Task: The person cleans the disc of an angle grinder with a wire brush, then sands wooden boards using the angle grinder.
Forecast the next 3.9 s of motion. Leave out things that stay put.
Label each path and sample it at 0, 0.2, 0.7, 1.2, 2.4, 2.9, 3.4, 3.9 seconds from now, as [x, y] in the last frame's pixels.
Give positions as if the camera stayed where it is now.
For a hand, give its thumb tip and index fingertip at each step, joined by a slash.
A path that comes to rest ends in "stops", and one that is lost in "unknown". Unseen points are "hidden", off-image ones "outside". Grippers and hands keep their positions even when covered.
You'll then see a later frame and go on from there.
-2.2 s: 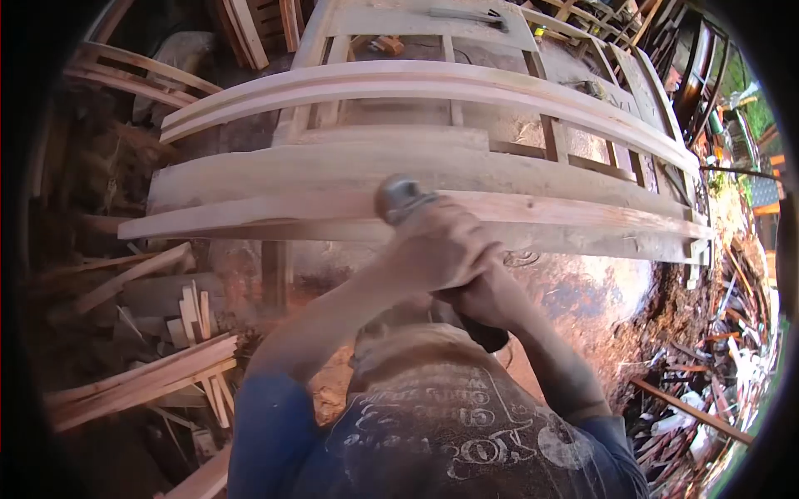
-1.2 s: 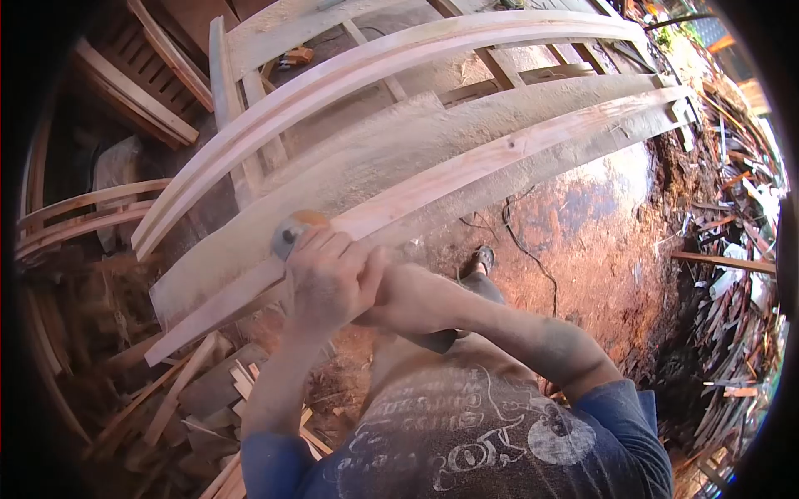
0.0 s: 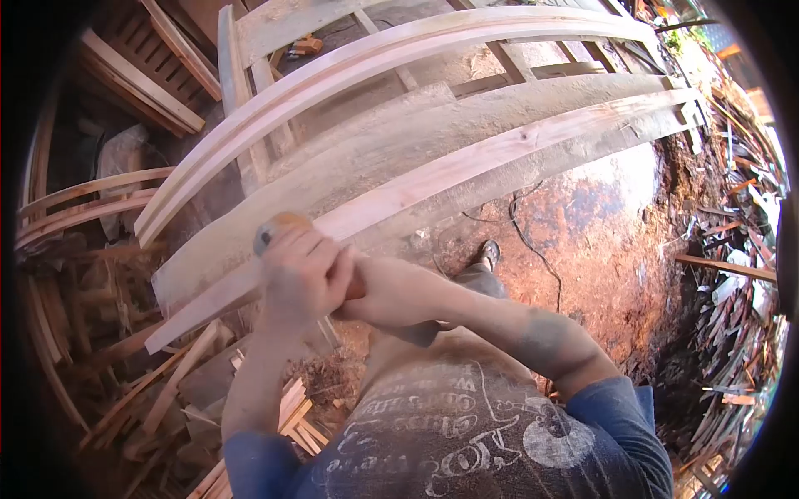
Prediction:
angle grinder with sanding disc: [335, 279] [437, 241] [507, 209] [259, 312] [347, 284] [539, 213] [539, 199] [264, 313]
left hand: [356, 250]/[345, 253] [475, 232]/[468, 228] [546, 206]/[538, 208] [259, 280]/[253, 289] [371, 249]/[357, 258] [576, 218]/[572, 216] [585, 201]/[580, 199] [287, 301]/[283, 297]
right hand: [345, 306]/[359, 286] [448, 276]/[450, 266] [513, 245]/[511, 242] [269, 333]/[284, 322] [352, 315]/[364, 299] [545, 253]/[542, 244] [548, 227]/[541, 230] [267, 344]/[274, 330]

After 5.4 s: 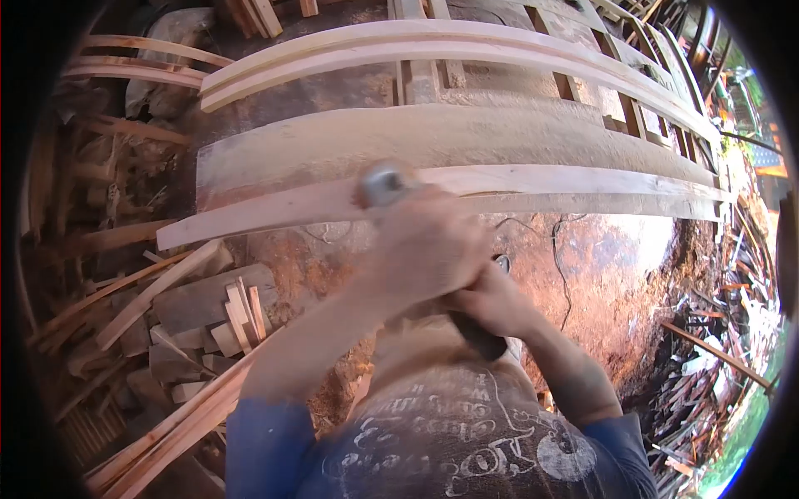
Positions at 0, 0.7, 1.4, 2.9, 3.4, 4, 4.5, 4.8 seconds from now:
angle grinder with sanding disc: [429, 256] [462, 236] [497, 261] [655, 227] [691, 225] [723, 222] [705, 218] [695, 216]
left hand: [472, 244]/[465, 242] [509, 229]/[498, 232] [538, 244]/[522, 247] [671, 211]/[668, 212] [706, 229]/[701, 225] [730, 226]/[727, 225] [716, 218]/[714, 217] [704, 204]/[701, 204]
right hand: [438, 296]/[435, 283] [461, 271]/[459, 258] [489, 293]/[481, 266] [652, 245]/[635, 233] [692, 240]/[682, 236] [724, 228]/[719, 231] [703, 236]/[697, 230] [695, 233]/[680, 225]

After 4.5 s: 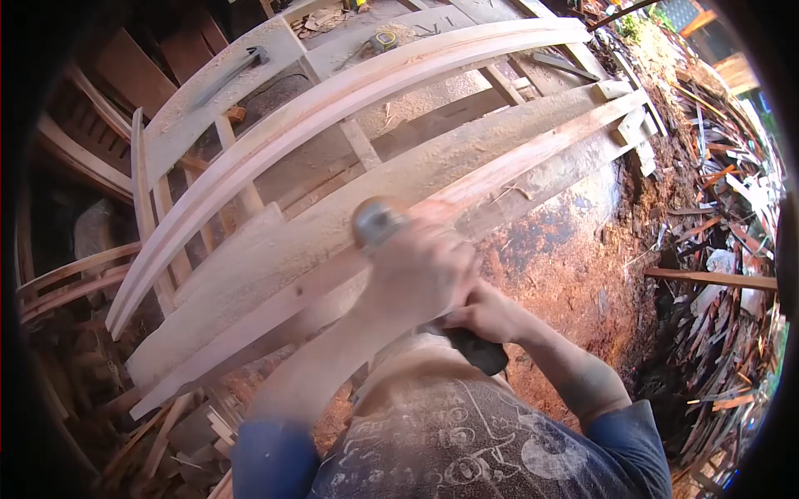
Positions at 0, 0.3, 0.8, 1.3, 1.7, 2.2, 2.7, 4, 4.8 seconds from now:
angle grinder with sanding disc: [427, 284] [319, 343] [535, 219] [416, 280] [282, 369] [467, 276] [290, 370] [254, 398] [483, 279]
left hand: [469, 262]/[459, 264] [337, 308]/[324, 315] [568, 215]/[561, 215] [463, 265]/[455, 264] [288, 341]/[280, 346] [499, 277]/[495, 275] [309, 349]/[300, 356] [251, 377]/[244, 385] [524, 274]/[519, 273]
right hand: [437, 320]/[431, 306] [331, 369]/[336, 347] [543, 244]/[536, 252] [433, 316]/[430, 306] [292, 393]/[298, 367] [471, 310]/[467, 315] [303, 397]/[301, 379] [265, 415]/[267, 388] [484, 303]/[478, 306]

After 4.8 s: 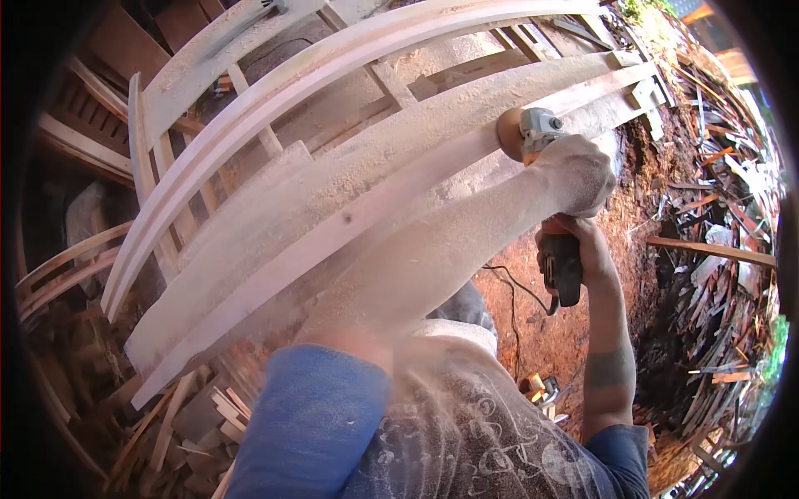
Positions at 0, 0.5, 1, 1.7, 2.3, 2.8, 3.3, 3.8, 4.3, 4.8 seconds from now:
angle grinder with sanding disc: [549, 200] [344, 317] [441, 264] [585, 164] [493, 239] [584, 180] [538, 181] [647, 120] [626, 126] [593, 140]
left hand: [587, 195]/[580, 195] [373, 281]/[357, 291] [496, 237]/[482, 238] [615, 153]/[606, 154] [534, 203]/[519, 213] [618, 170]/[608, 170] [562, 152]/[551, 155] [665, 115]/[658, 115] [647, 111]/[640, 112] [608, 110]/[601, 114]
right hand: [555, 221]/[545, 227] [353, 348]/[351, 327] [453, 295]/[447, 284] [595, 179]/[588, 184] [505, 269]/[494, 259] [592, 188]/[581, 199] [545, 212]/[523, 195] [655, 135]/[649, 137] [633, 146]/[624, 147] [599, 161]/[578, 161]

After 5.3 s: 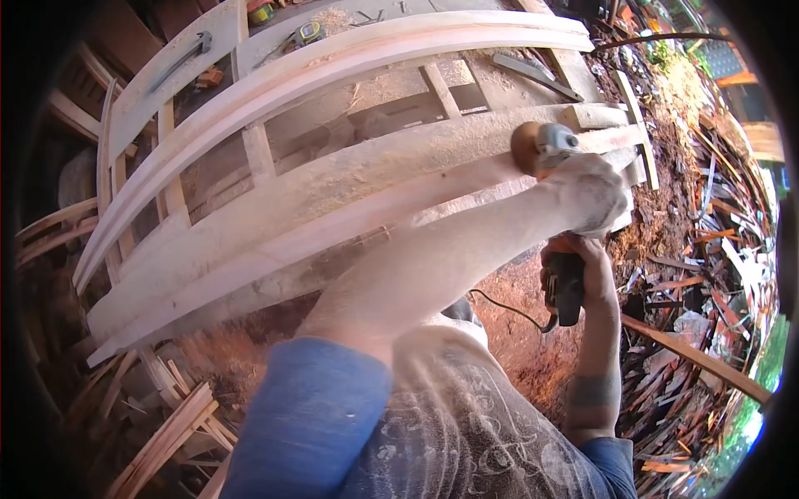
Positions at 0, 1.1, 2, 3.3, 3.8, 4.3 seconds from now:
angle grinder with sanding disc: [559, 217] [480, 256] [283, 302] [251, 345] [463, 282] [506, 253]
left hand: [596, 217]/[589, 215] [529, 247]/[522, 243] [312, 296]/[307, 292] [266, 318]/[257, 321] [508, 279]/[501, 280] [553, 253]/[551, 247]
right hand: [568, 233]/[551, 245] [485, 286]/[479, 290] [289, 345]/[295, 333] [268, 367]/[278, 350] [464, 317]/[460, 316] [506, 285]/[495, 288]

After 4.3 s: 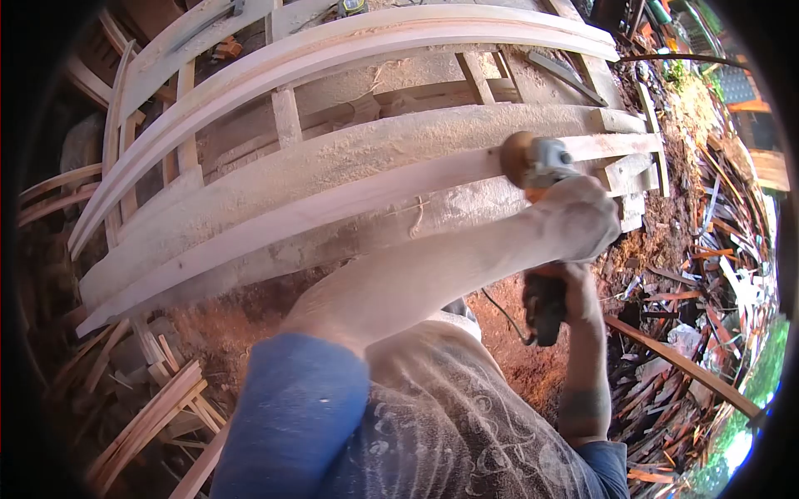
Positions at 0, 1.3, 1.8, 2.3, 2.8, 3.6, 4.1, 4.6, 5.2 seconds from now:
angle grinder with sanding disc: [547, 231] [311, 312] [317, 285] [192, 321] [396, 281] [379, 276] [243, 316] [425, 279] [297, 305]
left hand: [589, 235]/[587, 230] [356, 302]/[337, 301] [365, 275]/[349, 281] [188, 287]/[179, 296] [442, 289]/[429, 289] [414, 276]/[404, 268] [268, 289]/[252, 295] [476, 287]/[463, 285] [325, 271]/[302, 274]
right hand: [547, 261]/[534, 264] [323, 346]/[331, 328] [319, 328]/[324, 323] [200, 344]/[212, 316] [393, 324]/[398, 312] [373, 312]/[375, 305] [256, 339]/[264, 321] [417, 319]/[421, 309] [295, 338]/[299, 304]

